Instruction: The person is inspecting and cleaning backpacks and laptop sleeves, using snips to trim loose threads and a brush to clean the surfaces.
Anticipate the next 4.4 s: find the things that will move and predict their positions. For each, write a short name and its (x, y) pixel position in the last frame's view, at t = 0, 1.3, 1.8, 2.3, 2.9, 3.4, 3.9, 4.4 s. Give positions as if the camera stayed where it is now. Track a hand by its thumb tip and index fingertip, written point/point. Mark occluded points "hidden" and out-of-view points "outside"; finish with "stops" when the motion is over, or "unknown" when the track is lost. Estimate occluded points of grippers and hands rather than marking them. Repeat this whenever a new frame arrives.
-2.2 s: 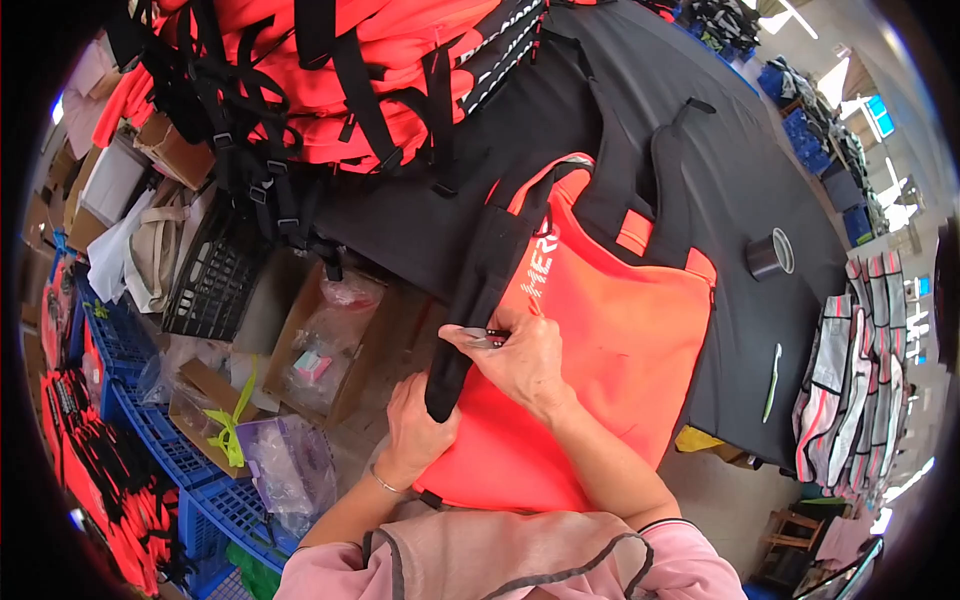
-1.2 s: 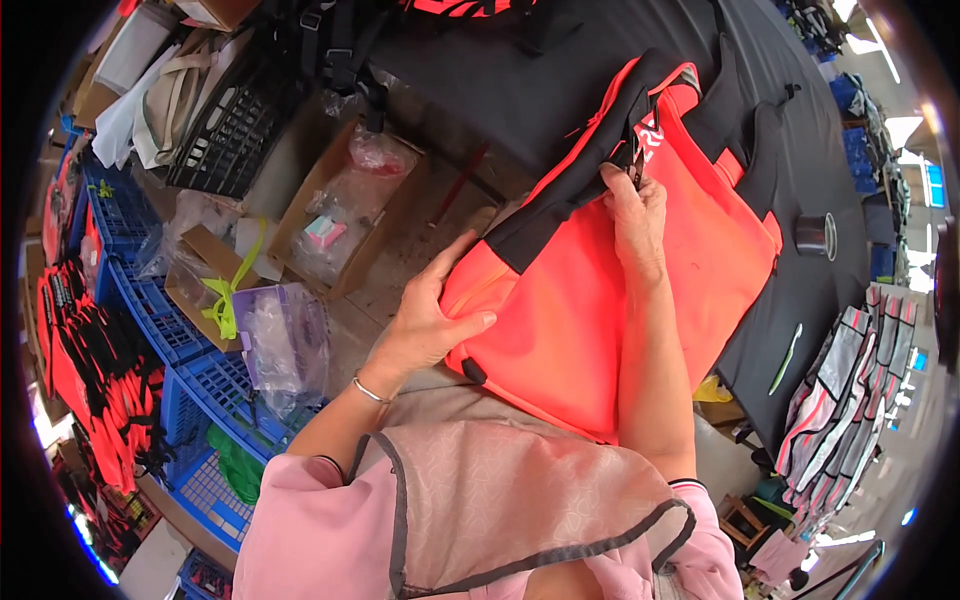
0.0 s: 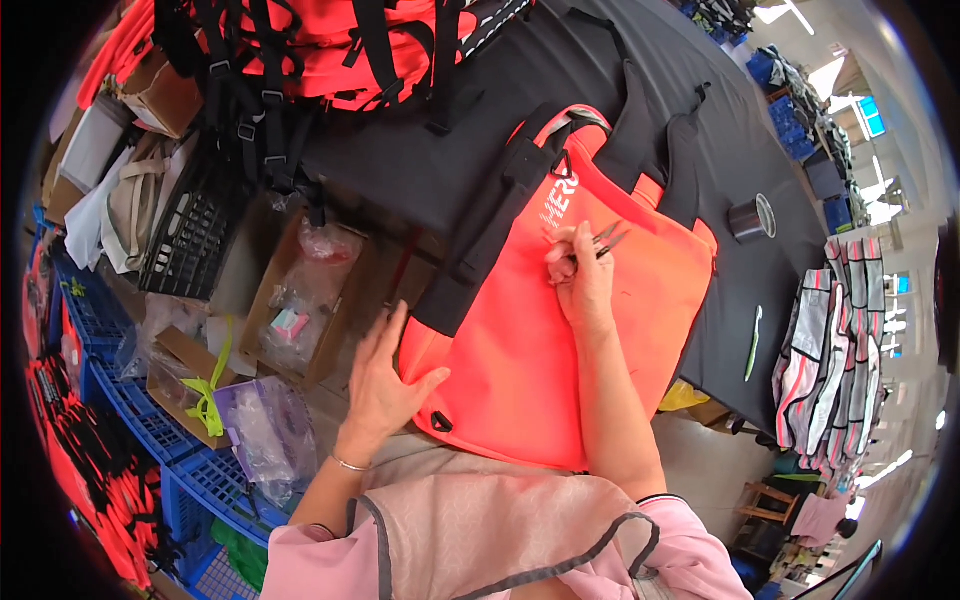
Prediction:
neon red HERO backpack: (558, 307) (572, 285) (583, 293) (590, 290) (653, 319) (639, 315) (626, 316) (629, 314)
black thread snips with orange cord: (600, 243) (512, 269) (706, 199) (710, 181) (763, 287) (684, 339) (668, 393) (660, 391)
left hand: (430, 359)/(403, 302) (437, 205)/(431, 185) (638, 238)/(647, 209) (639, 226)/(626, 216) (727, 257)/(731, 248) (642, 379)/(661, 363) (639, 376)/(650, 363) (637, 381)/(650, 369)
right hand: (582, 225)/(557, 235) (490, 264)/(485, 250) (702, 189)/(692, 198) (692, 176)/(690, 187) (755, 268)/(763, 255) (679, 328)/(663, 331) (668, 393)/(667, 393) (660, 392)/(661, 392)

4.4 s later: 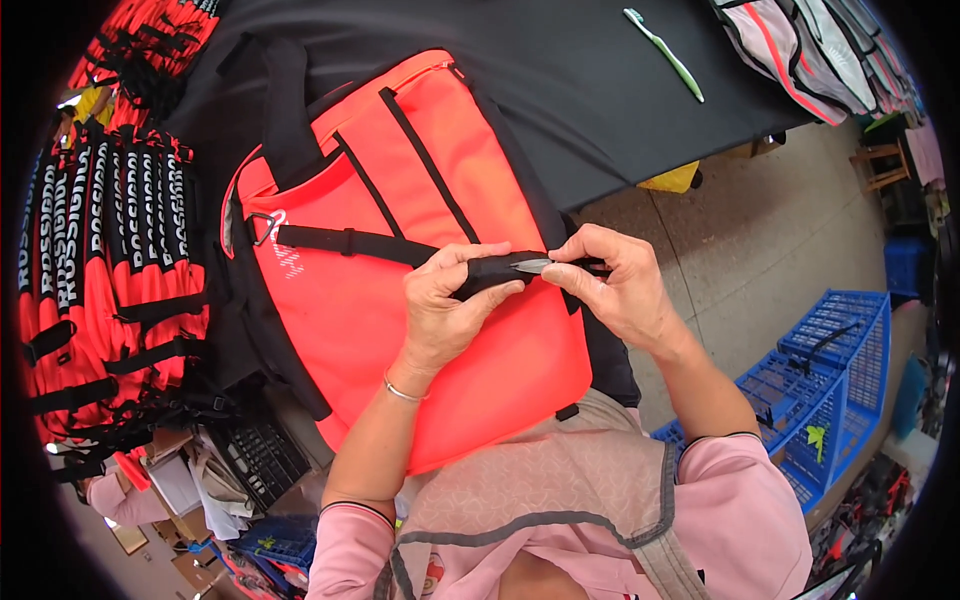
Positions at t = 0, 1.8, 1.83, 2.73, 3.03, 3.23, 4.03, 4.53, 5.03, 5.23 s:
neon red HERO backpack: (413, 255) (418, 290) (417, 293) (412, 286) (416, 289) (421, 289) (422, 290) (418, 266) (418, 266) (400, 261)
black thread snips with orange cord: (555, 265) (599, 322) (592, 335) (530, 337) (533, 330) (535, 321) (557, 340) (638, 319) (330, 71) (364, 109)
left hand: (515, 284)/(512, 261) (521, 466)/(486, 459) (520, 469)/(485, 461) (452, 379)/(440, 378) (452, 346)/(450, 353) (459, 329)/(462, 339) (509, 394)/(503, 375) (331, 344)/(316, 318) (362, 292)/(333, 261) (328, 219)/(309, 191)
right hand: (552, 270)/(561, 261) (568, 325)/(578, 328) (563, 337)/(573, 338) (508, 352)/(520, 358) (510, 348)/(523, 354) (516, 342)/(529, 351) (523, 348)/(526, 353) (617, 326)/(622, 323) (331, 84)/(349, 79) (358, 112)/(372, 108)

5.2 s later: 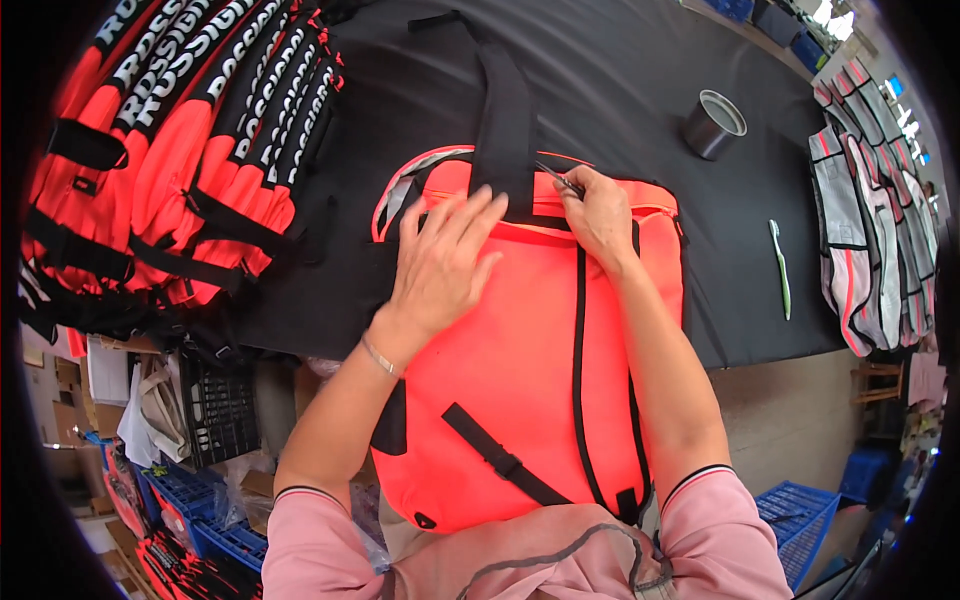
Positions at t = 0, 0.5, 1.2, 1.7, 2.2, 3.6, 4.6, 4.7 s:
neon red HERO backpack: (525, 337) (530, 336) (530, 337) (523, 329) (556, 380) (545, 363) (541, 399) (541, 399)
black thread snips with orange cord: (562, 181) (545, 115) (534, 124) (563, 120) (695, 246) (590, 409) (663, 395) (668, 408)
left hand: (492, 264)/(491, 226) (498, 257)/(494, 242) (479, 194)/(473, 194) (411, 122)/(438, 132) (579, 243)/(584, 206) (555, 418)/(560, 399) (480, 486)/(521, 472) (468, 495)/(509, 481)
right hand: (559, 181)/(568, 185) (541, 122)/(551, 126) (525, 135)/(541, 128) (531, 140)/(529, 122) (632, 237)/(639, 210) (596, 415)/(608, 405) (636, 405)/(648, 368) (636, 413)/(644, 381)

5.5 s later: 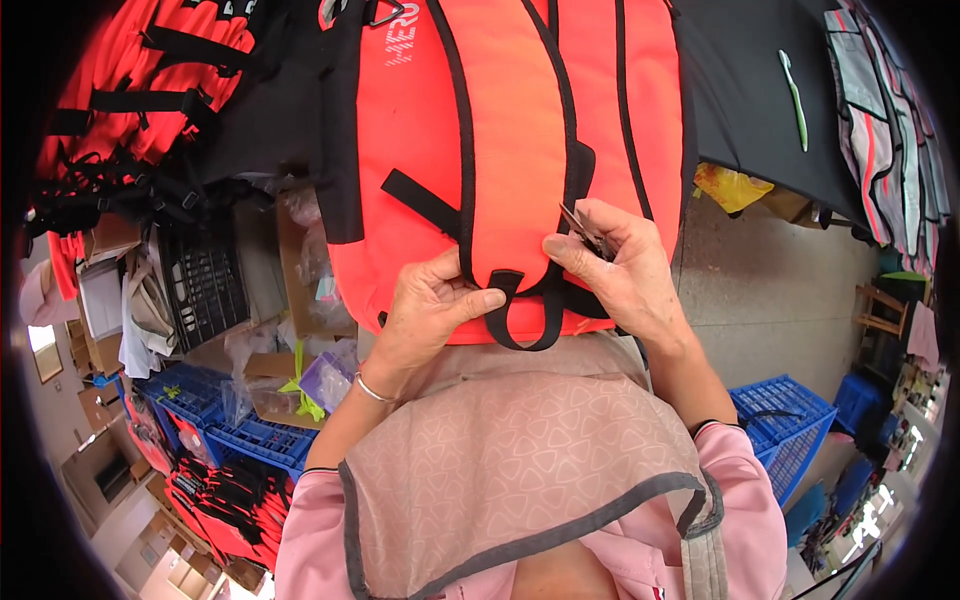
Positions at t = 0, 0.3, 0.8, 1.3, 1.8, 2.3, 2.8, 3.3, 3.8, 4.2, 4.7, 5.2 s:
black thread snips with orange cord: (588, 234) (597, 210) (581, 260) (599, 261) (599, 255) (663, 215) (641, 300) (595, 192) (620, 247) (546, 348) (593, 218) (590, 245)
left hand: (504, 298)/(509, 258) (500, 280)/(509, 261) (485, 255)/(501, 272) (492, 270)/(507, 275) (506, 283)/(510, 268) (402, 243)/(403, 211) (512, 220)/(559, 205) (508, 239)/(536, 226) (463, 229)/(461, 178) (525, 287)/(533, 263) (533, 292)/(527, 257) (510, 238)/(511, 239)
right hand: (545, 245)/(558, 245) (554, 221)/(568, 235) (544, 278)/(558, 270) (570, 288)/(601, 229) (563, 262)/(574, 241) (629, 229)/(629, 231) (600, 289)/(617, 247) (565, 198)/(581, 187) (561, 264)/(584, 257) (527, 346)/(535, 327) (557, 226)/(583, 217) (582, 264)/(604, 219)

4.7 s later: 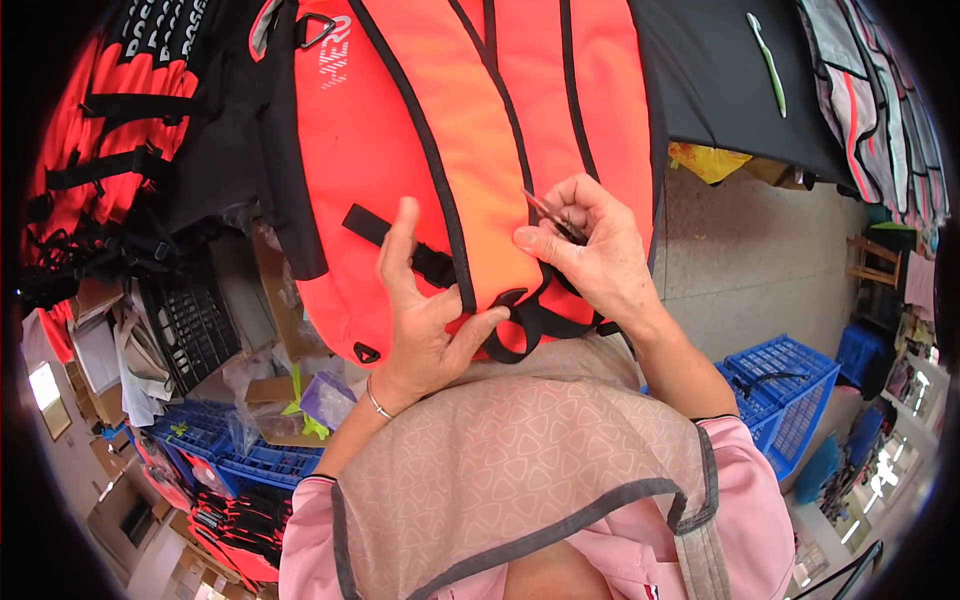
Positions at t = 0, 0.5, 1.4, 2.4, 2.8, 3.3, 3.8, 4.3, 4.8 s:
black thread snips with orange cord: (558, 222) (556, 254) (531, 254) (529, 252) (522, 254) (551, 313) (618, 277) (537, 167) (545, 294)
left hand: (503, 309)/(492, 273) (472, 256)/(474, 253) (480, 250)/(479, 257) (474, 258)/(484, 260) (471, 258)/(482, 259) (488, 227)/(503, 242) (493, 228)/(501, 241) (520, 253)/(519, 260) (515, 239)/(519, 253)
right hand: (521, 235)/(548, 221) (550, 275)/(568, 224) (542, 268)/(541, 237) (547, 269)/(545, 232) (538, 269)/(539, 237) (547, 308)/(535, 273) (586, 270)/(588, 255) (529, 176)/(513, 150) (563, 271)/(542, 261)

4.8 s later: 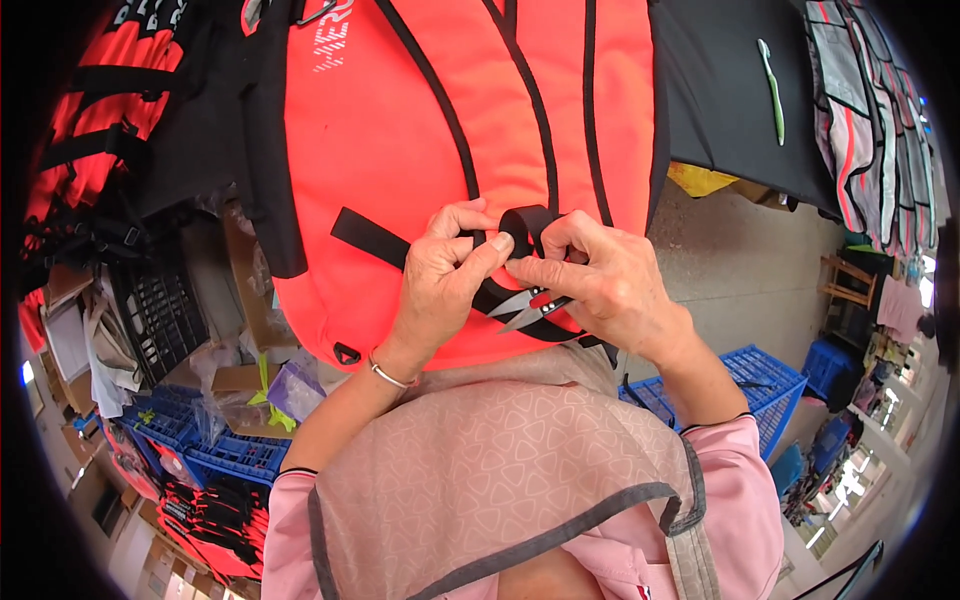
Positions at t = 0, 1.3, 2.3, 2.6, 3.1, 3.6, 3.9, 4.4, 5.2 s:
neon red HERO backpack: (465, 165) (464, 164) (465, 162) (466, 164) (471, 164) (468, 158) (462, 158) (463, 118) (463, 118)
black thread snips with orange cord: (533, 306) (549, 308) (541, 291) (521, 298) (516, 257) (613, 263) (765, 224) (705, 62) (664, 43)
green and white toothbrush: (773, 90) (773, 90) (773, 90) (773, 90) (773, 90) (773, 90) (773, 90) (773, 90) (795, 49)
left hand: (505, 248)/(507, 261) (499, 234)/(502, 252) (495, 225)/(489, 266) (490, 224)/(492, 255) (474, 207)/(489, 208) (479, 212)/(494, 226) (524, 328)/(489, 308) (404, 174)/(409, 184) (475, 181)/(496, 101)
right hand: (552, 284)/(532, 273) (547, 285)/(546, 265) (558, 286)/(547, 262) (530, 262)/(526, 246) (526, 261)/(509, 250) (563, 281)/(580, 276) (699, 221)/(694, 208) (695, 50)/(703, 39) (788, 79)/(787, 71)

